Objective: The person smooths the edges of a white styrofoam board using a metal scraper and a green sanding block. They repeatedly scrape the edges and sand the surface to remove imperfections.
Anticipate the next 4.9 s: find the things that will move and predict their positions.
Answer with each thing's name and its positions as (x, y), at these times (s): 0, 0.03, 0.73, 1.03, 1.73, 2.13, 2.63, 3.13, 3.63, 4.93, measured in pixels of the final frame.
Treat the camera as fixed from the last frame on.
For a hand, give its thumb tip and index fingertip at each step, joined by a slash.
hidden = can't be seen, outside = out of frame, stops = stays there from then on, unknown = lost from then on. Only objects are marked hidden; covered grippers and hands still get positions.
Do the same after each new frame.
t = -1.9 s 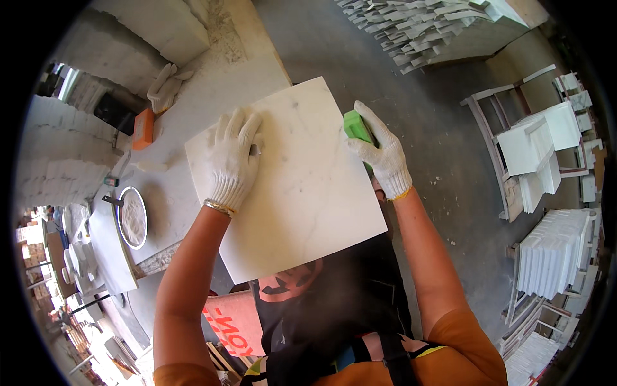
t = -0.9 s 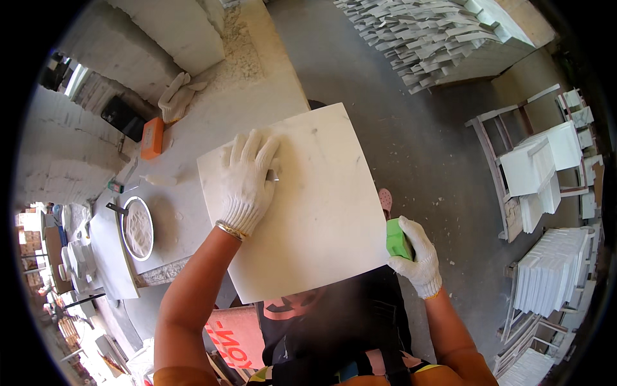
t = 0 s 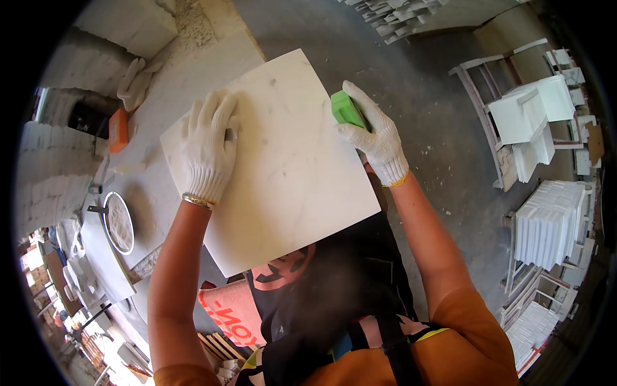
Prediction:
white square marble-patterned board: (273, 164) (272, 163) (262, 164) (261, 166) (263, 167) (267, 166) (265, 168) (262, 165) (238, 180) (257, 167)
green sanding block: (346, 110) (346, 108) (297, 41) (347, 128) (374, 177) (313, 72) (347, 127) (352, 129) (191, 66) (160, 90)
small metal scraper blade: (229, 134) (229, 133) (234, 140) (238, 144) (233, 136) (232, 137) (234, 137) (245, 146) hidden hidden
left hand: (230, 124)/(231, 97) (229, 124)/(231, 97) (231, 134)/(229, 104) (234, 138)/(233, 105) (232, 129)/(232, 105) (229, 130)/(233, 101) (232, 131)/(231, 103) (242, 144)/(238, 118) (249, 265)/(237, 243) (224, 262)/(221, 242)
right hand: (337, 132)/(347, 89) (341, 139)/(351, 96) (298, 66)/(303, 32) (344, 144)/(344, 100) (368, 195)/(377, 149) (312, 92)/(320, 51) (345, 146)/(349, 100) (357, 133)/(368, 81) (207, 42)/(227, 30) (373, 191)/(376, 164)

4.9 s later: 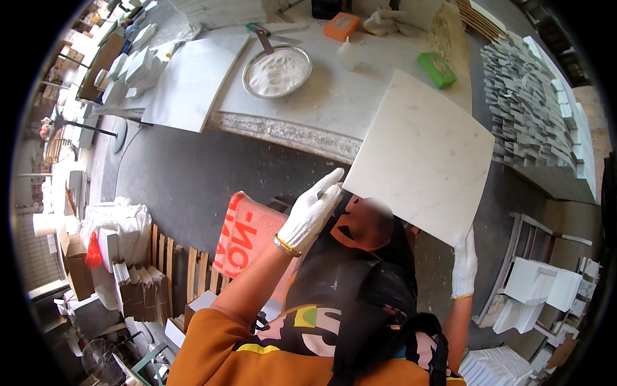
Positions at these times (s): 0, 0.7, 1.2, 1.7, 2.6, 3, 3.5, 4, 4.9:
white square marble-patterned board: (424, 157) (418, 162) (423, 161) (422, 164) (422, 168) (427, 150) (426, 148) (452, 141) (424, 148)
small metal scraper blade: hidden hidden hidden hidden (401, 127) (405, 110) (406, 109) (423, 150) (445, 224)
left hand: (338, 188)/(338, 173) (348, 206)/(356, 194) (342, 154)/(343, 144) (351, 192)/(358, 186) (401, 123)/(418, 109) (403, 109)/(420, 95) (407, 107)/(418, 92) (468, 193)/(477, 173) (442, 111)/(444, 92)
right hand: (463, 234)/(466, 222) (481, 213)/(481, 207) (445, 226)/(438, 218) (480, 224)/(466, 212) (445, 223)/(437, 221) (461, 207)/(464, 198) (462, 219)/(469, 208) (442, 203)/(440, 192) (449, 219)/(438, 224)

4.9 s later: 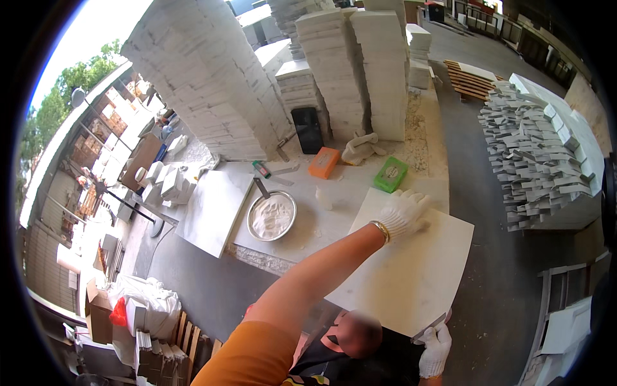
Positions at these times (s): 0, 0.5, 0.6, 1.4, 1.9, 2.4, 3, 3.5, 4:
white square marble-patterned board: (405, 264) (403, 258) (401, 260) (318, 283) (263, 282) (268, 300) (277, 288) (275, 263) (277, 260)
small metal scraper blade: (431, 328) (436, 326) (435, 327) (427, 280) (343, 296) (324, 313) (330, 297) (338, 275) (341, 280)
left hand: (424, 222)/(424, 202) (430, 208)/(416, 203) (427, 208)/(413, 207) (235, 258)/(244, 264) (204, 243)/(214, 247) (232, 259)/(242, 258) (251, 246)/(259, 250) (252, 227)/(259, 235) (257, 230)/(259, 236)
right hand: (432, 324)/(425, 328) (438, 321)/(433, 321) (437, 322)/(433, 322) (433, 289)/(436, 274) (348, 304)/(355, 299) (325, 317)/(331, 316) (331, 301)/(338, 300) (338, 279)/(344, 280) (341, 284)/(347, 280)

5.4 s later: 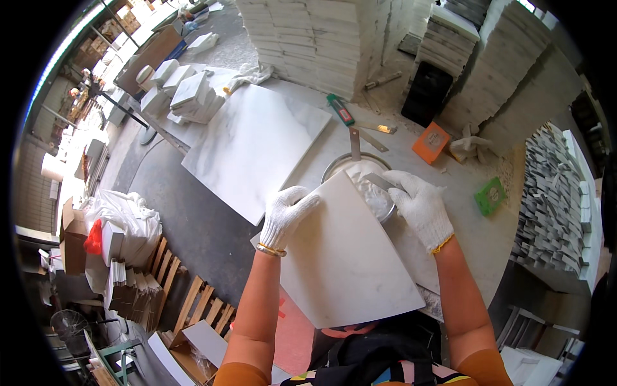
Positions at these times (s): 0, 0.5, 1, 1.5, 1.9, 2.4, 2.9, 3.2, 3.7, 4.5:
small metal scraper blade: (379, 181) (376, 187) (375, 188) (371, 185) (366, 175) (369, 196) (363, 174) (379, 179) (376, 184) (373, 187)
right hand: (393, 190)/(389, 176) (389, 190)/(384, 185) (390, 195)/(385, 184) (386, 192)/(382, 181) (387, 183)/(384, 172) (391, 200)/(387, 190) (387, 180)/(381, 169) (398, 183)/(395, 174) (391, 187)/(386, 180) (390, 193)/(387, 183)

